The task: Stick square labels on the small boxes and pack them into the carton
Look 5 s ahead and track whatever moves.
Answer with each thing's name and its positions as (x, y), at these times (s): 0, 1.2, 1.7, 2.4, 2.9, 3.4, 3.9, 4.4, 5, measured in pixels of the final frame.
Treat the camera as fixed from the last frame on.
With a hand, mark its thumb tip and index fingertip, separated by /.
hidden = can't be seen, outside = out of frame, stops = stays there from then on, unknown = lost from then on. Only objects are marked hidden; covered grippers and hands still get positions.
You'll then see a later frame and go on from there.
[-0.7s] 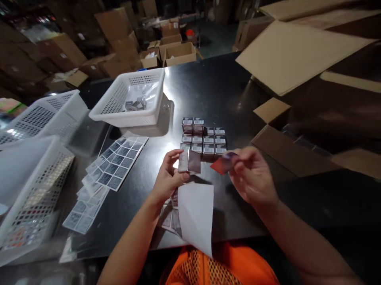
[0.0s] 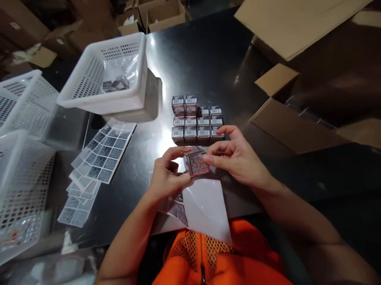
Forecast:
small shiny box: (195, 163) (187, 155) (197, 163) (197, 164) (197, 163) (195, 164) (224, 140) (296, 93) hidden
left hand: (189, 174)/(189, 151) (184, 166)/(179, 145) (188, 173)/(189, 152) (188, 174)/(189, 152) (189, 174)/(189, 152) (190, 175)/(190, 154) (197, 169)/(181, 137) (190, 160)/(185, 151) (190, 160)/(185, 153)
right hand: (201, 158)/(216, 136) (210, 154)/(233, 139) (203, 157)/(219, 137) (202, 159)/(217, 138) (201, 159)/(217, 138) (200, 159)/(221, 136) (216, 152)/(219, 128) (294, 103)/(305, 84) outside

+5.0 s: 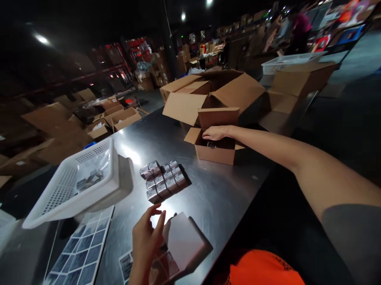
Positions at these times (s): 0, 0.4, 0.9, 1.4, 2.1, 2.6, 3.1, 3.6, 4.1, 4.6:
small shiny box: (154, 168) (154, 168) (154, 168) (154, 168) (154, 168) (154, 168) (153, 167) (162, 202) (174, 209) (175, 207)
label sheet with white backing: (176, 247) (176, 247) (150, 245) (153, 238) (157, 239) (150, 243) (170, 260) (189, 251) stops
square printed label: hidden hidden hidden hidden (151, 226) (144, 237) (146, 145) (157, 190) (168, 206) (169, 205)
left hand: (163, 210)/(160, 207) (159, 209)/(160, 207) (139, 210)/(142, 201) (137, 210)/(142, 206) (130, 210)/(134, 210) (127, 211)/(131, 211) (146, 206)/(151, 209) (162, 212)/(152, 198) (171, 216)/(163, 200) (171, 216)/(163, 200)

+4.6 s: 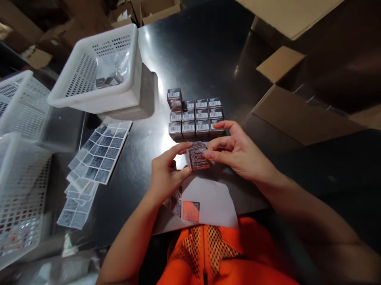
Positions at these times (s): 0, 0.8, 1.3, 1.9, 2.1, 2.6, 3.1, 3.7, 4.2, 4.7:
small shiny box: (198, 156) (197, 156) (195, 156) (163, 137) (164, 138) (166, 137) (171, 137) (196, 158) stops
label sheet with white backing: (202, 202) (202, 202) (202, 202) (185, 174) (178, 180) (173, 179) (205, 216) stops
square printed label: (199, 158) (198, 158) (196, 156) (162, 135) (164, 136) (165, 134) hidden hidden hidden hidden
square printed label: (191, 211) (191, 211) (191, 211) (185, 185) (187, 189) (192, 198) (201, 213) (202, 162) (200, 160) (199, 161)
left hand: (193, 165)/(190, 145) (193, 164)/(189, 144) (197, 165)/(187, 144) (168, 145)/(151, 131) (169, 144)/(151, 132) (169, 143)/(157, 134) (174, 145)/(164, 137) (192, 171)/(191, 148) stops
right hand: (202, 153)/(213, 130) (201, 153)/(213, 130) (202, 147)/(222, 125) (186, 188)/(184, 162) (188, 178)/(181, 172) (187, 182)/(183, 183) (226, 248)/(217, 233) (205, 157)/(213, 124) (201, 154)/(214, 127) (202, 155)/(213, 130)

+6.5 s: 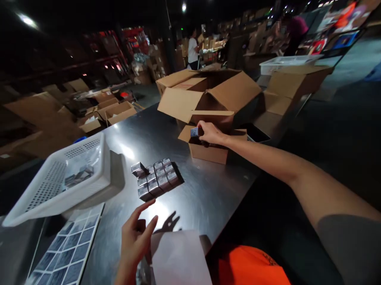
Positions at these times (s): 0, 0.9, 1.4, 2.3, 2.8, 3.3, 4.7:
small shiny box: (138, 169) (138, 169) (138, 169) (138, 168) (153, 191) (154, 204) (161, 204)
label sheet with white backing: (176, 258) (176, 258) (143, 237) (156, 259) stops
square printed label: hidden hidden (146, 221) (137, 146) (152, 165) hidden (152, 204)
left hand: (157, 211)/(152, 203) (128, 208)/(132, 201) (126, 205)/(130, 202) (137, 204)/(131, 199) (156, 211)/(143, 198) (157, 217)/(148, 202) (156, 209)/(147, 197)
right hand: (201, 138)/(196, 129) (170, 155)/(168, 149) (146, 226)/(142, 206) (133, 175)/(139, 146) (147, 202)/(158, 164) unknown

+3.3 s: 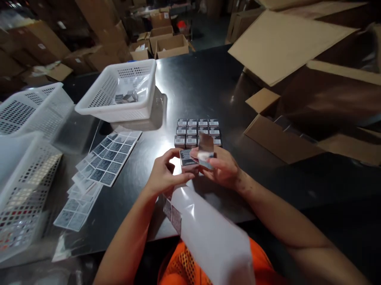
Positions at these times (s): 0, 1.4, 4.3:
small shiny box: (189, 159) (195, 163) (193, 167)
square printed label: (176, 219) hidden (199, 160)
left hand: (195, 176)/(186, 155) (192, 166)/(188, 150) (195, 175)/(191, 155)

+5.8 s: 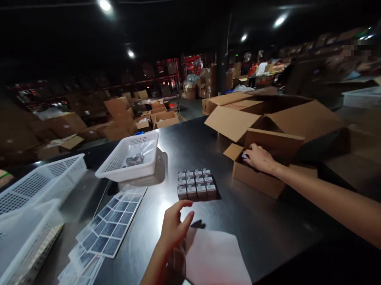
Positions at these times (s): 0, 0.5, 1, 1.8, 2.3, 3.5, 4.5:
small shiny box: (201, 192) (201, 192) (201, 192) (201, 192) (201, 192) (194, 215) (200, 219)
label sheet with white backing: (211, 257) (211, 257) (196, 230) (189, 233) (198, 255) (204, 279) (204, 279)
square printed label: hidden hidden hidden (179, 221) (195, 170) (205, 199) (198, 211)
left hand: (191, 210)/(193, 205) (187, 207)/(189, 202) (175, 201)/(177, 193) (164, 196)/(165, 200) (168, 203)/(167, 208) (195, 221)/(193, 199) (197, 224)/(196, 202)
right hand: (245, 158)/(247, 157) (240, 159)/(243, 158) (191, 209)/(187, 187) (185, 219)/(180, 216) (202, 194)/(189, 178) (207, 194)/(210, 190) (199, 206)/(204, 188)

